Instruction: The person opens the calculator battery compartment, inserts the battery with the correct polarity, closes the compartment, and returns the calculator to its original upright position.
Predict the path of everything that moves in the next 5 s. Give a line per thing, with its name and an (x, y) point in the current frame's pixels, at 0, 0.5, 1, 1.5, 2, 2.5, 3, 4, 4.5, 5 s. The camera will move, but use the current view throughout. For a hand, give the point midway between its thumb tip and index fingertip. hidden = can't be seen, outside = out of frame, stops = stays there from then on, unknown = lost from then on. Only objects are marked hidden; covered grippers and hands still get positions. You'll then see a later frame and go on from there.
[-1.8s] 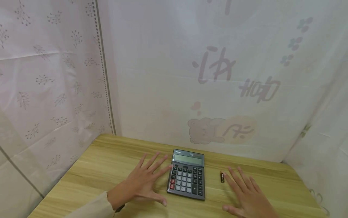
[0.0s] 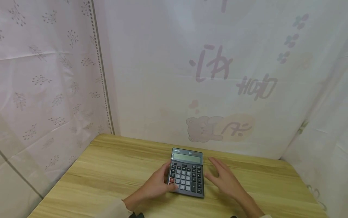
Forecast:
dark gray desktop calculator: (186, 173) (186, 173) (186, 173) (186, 173) (186, 172) (186, 172) (185, 171) (187, 167) (190, 167) (191, 167)
left hand: (181, 172) (180, 177) (179, 177) (177, 180) (178, 182) (178, 181) (177, 179) (178, 176) (180, 177) (182, 179)
right hand: (212, 163) (208, 155) (207, 153) (207, 154) (206, 154) (207, 154) (209, 154) (217, 151) (221, 149) (223, 148)

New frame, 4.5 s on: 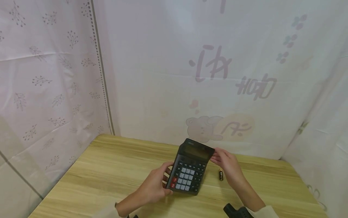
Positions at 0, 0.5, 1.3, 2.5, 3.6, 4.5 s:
dark gray desktop calculator: (189, 167) (190, 168) (193, 172) (197, 184) (196, 190) (194, 189)
small black battery cover: hidden hidden hidden (209, 178) (210, 185) (208, 186)
left hand: (180, 178) (182, 179) (185, 183) (180, 192) stops
right hand: (221, 149) (222, 148) (223, 160) (226, 175) (224, 180) (221, 183)

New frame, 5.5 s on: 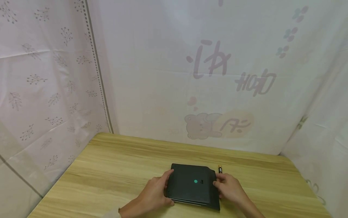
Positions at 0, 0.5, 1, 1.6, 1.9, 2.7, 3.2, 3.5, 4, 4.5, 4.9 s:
left hand: (180, 187) (181, 187) (180, 187) (181, 187) (181, 187) (181, 187) (181, 187) (181, 186) (183, 181) (188, 183) (191, 185)
right hand: (219, 179) (219, 179) (219, 180) (219, 179) (219, 179) (219, 180) (219, 180) (220, 180) (220, 179) (212, 178) (207, 182)

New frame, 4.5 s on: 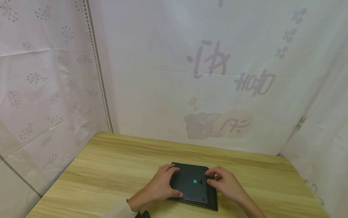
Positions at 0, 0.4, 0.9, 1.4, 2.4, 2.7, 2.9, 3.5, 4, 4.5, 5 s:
right hand: (211, 178) (206, 182) (205, 184) (205, 184) (205, 184) (205, 184) (205, 184) (206, 182) (205, 182) (207, 185) (208, 181)

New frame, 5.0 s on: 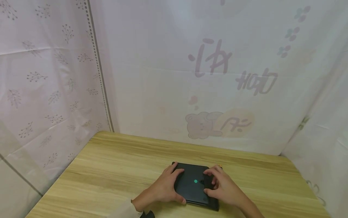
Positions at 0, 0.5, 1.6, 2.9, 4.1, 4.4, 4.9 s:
small black battery cover: (208, 182) (208, 182) (209, 181) (214, 180) (226, 179) (229, 179) (233, 181)
right hand: (209, 181) (210, 181) (211, 181) (220, 180) (230, 180) (234, 180) (238, 180)

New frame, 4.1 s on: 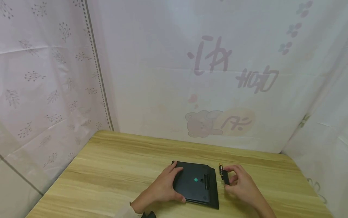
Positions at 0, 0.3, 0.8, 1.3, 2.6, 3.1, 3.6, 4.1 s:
small black battery cover: (226, 177) (229, 178) (233, 179) (236, 180) stops
right hand: (230, 178) (234, 179) (238, 179) (241, 180) stops

